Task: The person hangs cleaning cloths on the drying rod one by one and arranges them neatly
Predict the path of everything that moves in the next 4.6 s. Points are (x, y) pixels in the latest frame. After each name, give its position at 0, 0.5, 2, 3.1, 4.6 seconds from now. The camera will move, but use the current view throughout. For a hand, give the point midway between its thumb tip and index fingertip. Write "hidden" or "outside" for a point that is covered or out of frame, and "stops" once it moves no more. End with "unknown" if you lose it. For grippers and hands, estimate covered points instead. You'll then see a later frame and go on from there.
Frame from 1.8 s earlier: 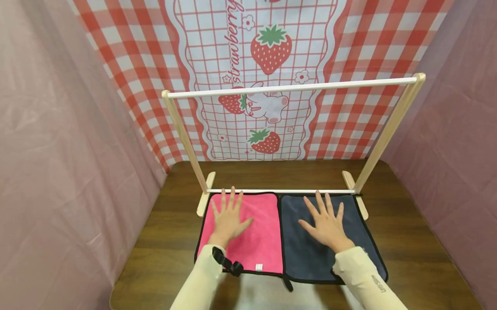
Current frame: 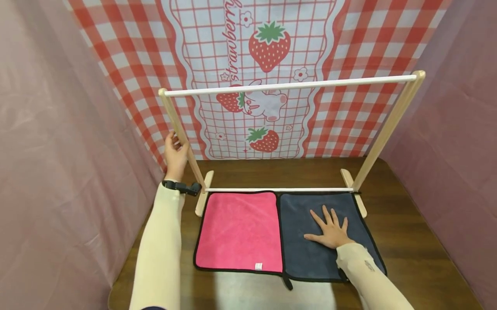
dark gray cleaning cloth: (328, 237) (328, 235) (331, 229) (331, 215) (328, 161)
right hand: (312, 222) (313, 220) (323, 215) (321, 205) (319, 157)

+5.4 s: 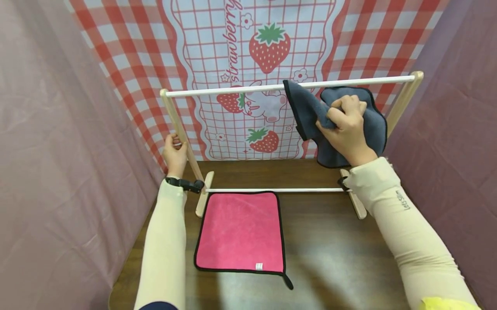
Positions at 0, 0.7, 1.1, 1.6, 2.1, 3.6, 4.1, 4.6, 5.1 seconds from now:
dark gray cleaning cloth: (340, 123) (349, 92) (349, 86) (347, 93) (347, 97) stops
left hand: (188, 139) (188, 140) (188, 139) (188, 139) (188, 139) (256, 118) (308, 107) (316, 98) (318, 100)
right hand: (328, 120) (336, 81) (335, 69) (331, 70) (335, 66) (329, 76) stops

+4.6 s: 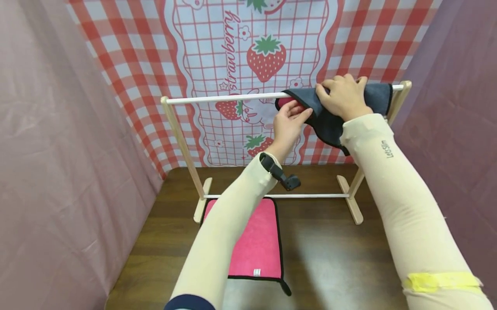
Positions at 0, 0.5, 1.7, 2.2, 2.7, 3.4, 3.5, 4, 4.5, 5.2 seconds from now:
left hand: (310, 105) (313, 107) (311, 106) (310, 105) (303, 97) (280, 94) (280, 96) (281, 102) (280, 107) (271, 136)
right hand: (323, 83) (324, 82) (406, 89) (389, 105) (397, 94) (410, 93) (408, 96) (399, 102) (398, 109) (388, 142)

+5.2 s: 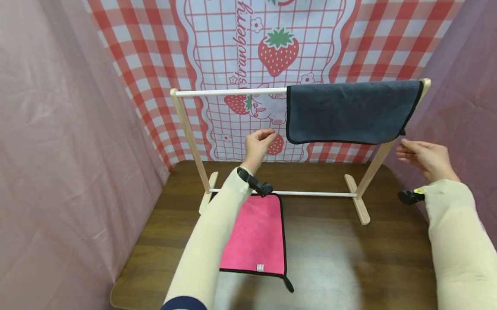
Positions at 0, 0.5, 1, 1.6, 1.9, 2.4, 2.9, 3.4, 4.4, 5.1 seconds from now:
pink cleaning cloth: (248, 234) (248, 234) (248, 234) (248, 234) (248, 234) (248, 234) (248, 234) (250, 230) (256, 218) (265, 221)
left hand: (280, 133) (272, 156) (260, 172) (223, 180) (206, 173) (195, 142) (196, 135) stops
right hand: (402, 143) (386, 171) (363, 195) (322, 216) (304, 219) (277, 223) (256, 231) (252, 234) (267, 218) (276, 221)

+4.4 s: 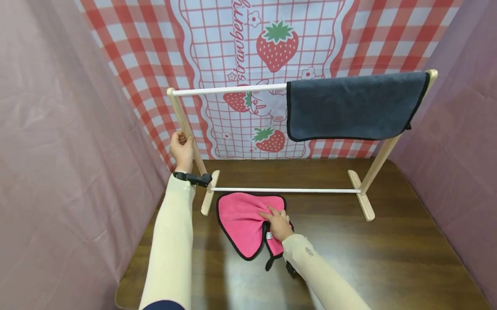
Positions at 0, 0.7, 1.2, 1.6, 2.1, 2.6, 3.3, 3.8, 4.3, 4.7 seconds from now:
pink cleaning cloth: (253, 223) (263, 227) (264, 225) (264, 225) (267, 221) (265, 209) (261, 193) (255, 173) (249, 152) (245, 137)
right hand: (269, 217) (279, 219) (275, 225) (274, 226) (275, 218) (274, 207) (269, 192) (265, 172) (260, 151) (257, 136)

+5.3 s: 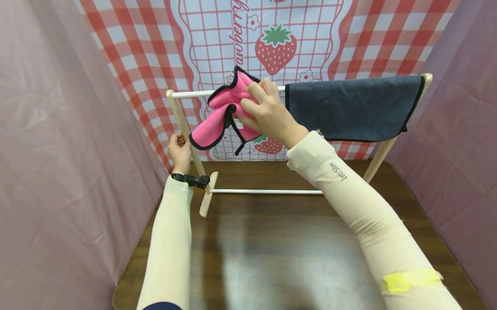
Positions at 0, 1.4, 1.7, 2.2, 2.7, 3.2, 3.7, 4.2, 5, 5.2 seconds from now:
pink cleaning cloth: (233, 107) (240, 91) (240, 93) (241, 95) (242, 96) (242, 96) (241, 96) (243, 98) stops
left hand: (194, 138) (194, 138) (194, 138) (188, 131) (187, 104) (196, 87) (199, 82) (201, 78) (199, 76) (198, 72)
right hand: (248, 108) (255, 84) (256, 93) (257, 100) (257, 100) (257, 100) (255, 95) (265, 71) (297, 86) (296, 84)

